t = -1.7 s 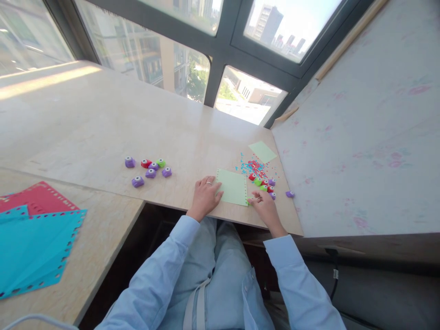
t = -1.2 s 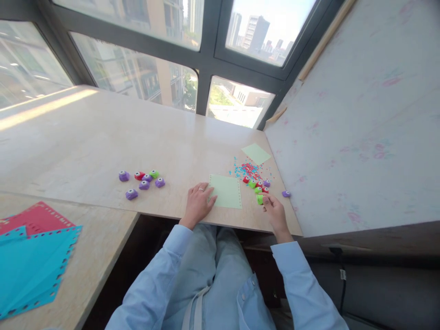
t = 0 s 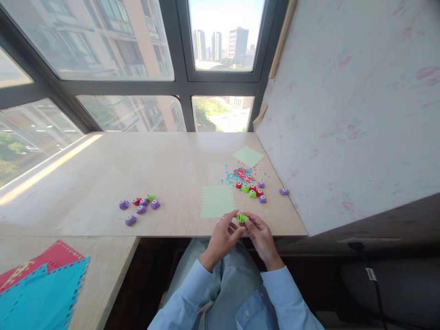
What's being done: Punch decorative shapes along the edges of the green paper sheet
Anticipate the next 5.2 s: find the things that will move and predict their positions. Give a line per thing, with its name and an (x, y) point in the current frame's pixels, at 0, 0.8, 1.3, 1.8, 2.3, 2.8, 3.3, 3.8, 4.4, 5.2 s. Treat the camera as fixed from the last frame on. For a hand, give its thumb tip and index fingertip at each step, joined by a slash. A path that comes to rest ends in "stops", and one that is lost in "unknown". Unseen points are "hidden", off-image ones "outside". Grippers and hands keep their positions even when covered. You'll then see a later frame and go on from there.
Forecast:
green craft punch: (242, 219) (211, 213) (185, 209) (187, 211) stops
left hand: (242, 228)/(240, 212) (217, 216)/(211, 208) (191, 209)/(187, 204) (196, 211)/(190, 204) (187, 215)/(189, 206) (186, 218)/(189, 215) (215, 221)/(219, 219) stops
right hand: (247, 220)/(244, 213) (246, 222)/(242, 218) (244, 222)/(240, 218) (242, 223)/(240, 219) (242, 223)/(240, 219) (240, 210)/(241, 205) (238, 209)/(240, 203) (237, 206)/(238, 203) (233, 201)/(233, 200) (230, 198)/(231, 202)

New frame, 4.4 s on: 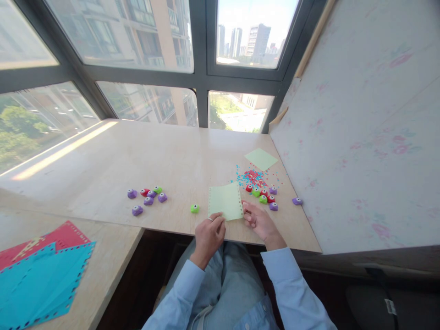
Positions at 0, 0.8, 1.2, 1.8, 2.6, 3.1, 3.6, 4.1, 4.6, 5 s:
light green paper sheet with punched edges: (225, 202) (225, 202) (222, 202) (226, 205) (222, 194) (221, 196) (218, 194) stops
left hand: (221, 223)/(226, 222) (221, 224)/(226, 221) (223, 224)/(227, 222) (195, 212)/(195, 203) (199, 213)/(202, 205) (200, 213)/(203, 205) (201, 213)/(203, 204) (201, 212)/(201, 204) (198, 212)/(201, 206) (198, 213)/(201, 207)
right hand: (244, 205)/(243, 204) (240, 201)/(240, 205) (234, 201)/(235, 204) (236, 210)/(236, 207) (232, 200)/(233, 200) (232, 200)/(232, 200) (229, 198)/(229, 198) (228, 201)/(228, 200) (226, 196)/(227, 196) (226, 197)/(228, 196)

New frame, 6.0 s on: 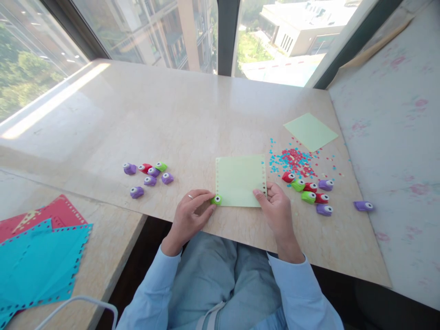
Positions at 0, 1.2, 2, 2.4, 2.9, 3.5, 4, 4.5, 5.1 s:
left hand: (213, 204)/(217, 196) (211, 192)/(200, 203) (221, 200)/(207, 206) (222, 201)/(208, 205) (220, 200)/(206, 200) (218, 204)/(214, 195) (218, 201)/(214, 192) (216, 203)/(204, 195) (213, 195)/(204, 188)
right hand: (254, 189)/(256, 185) (254, 189)/(254, 184) (254, 190)/(254, 184) (255, 190)/(253, 184) (255, 190)/(254, 184) (254, 190)/(253, 184) (255, 191)/(253, 183) (258, 190)/(256, 185) (263, 191)/(263, 188)

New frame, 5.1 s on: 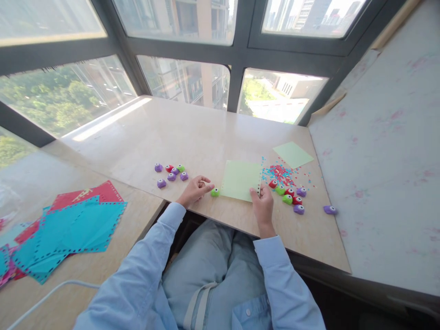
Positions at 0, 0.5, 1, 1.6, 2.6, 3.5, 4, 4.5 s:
green craft punch: (215, 192) (212, 187) (206, 185) (204, 184) (203, 181) (182, 183) stops
light green paper sheet with punched edges: (241, 181) (242, 182) (231, 183) (225, 181) (225, 181) (225, 181) (225, 181) (234, 187)
left hand: (216, 188)/(210, 185) (215, 190)/(212, 188) (207, 187)/(203, 185) (205, 185)/(202, 184) (205, 183)/(202, 181) (189, 183)/(186, 176) (198, 188)/(199, 185) (215, 195)/(215, 183)
right hand: (252, 188)/(253, 189) (260, 186)/(257, 190) (263, 188)/(259, 186) (246, 193)/(253, 188) (246, 193)/(247, 191) (246, 193)/(247, 191) (251, 191)/(251, 191) (253, 193)/(252, 193)

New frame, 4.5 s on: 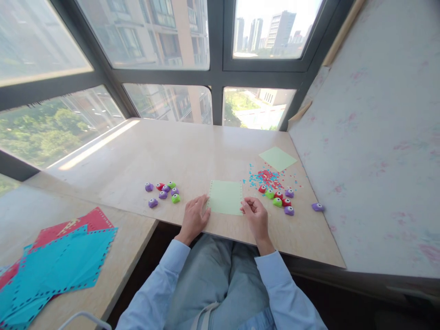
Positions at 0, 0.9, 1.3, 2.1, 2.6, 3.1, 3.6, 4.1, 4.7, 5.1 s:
left hand: (208, 208)/(207, 196) (197, 200)/(199, 202) (194, 199)/(195, 200) (199, 201)/(199, 204) (211, 189)/(208, 194) (236, 197)/(233, 196) (239, 202)/(237, 201) (239, 203)/(238, 202) (237, 203)/(235, 202) (235, 200)/(233, 199)

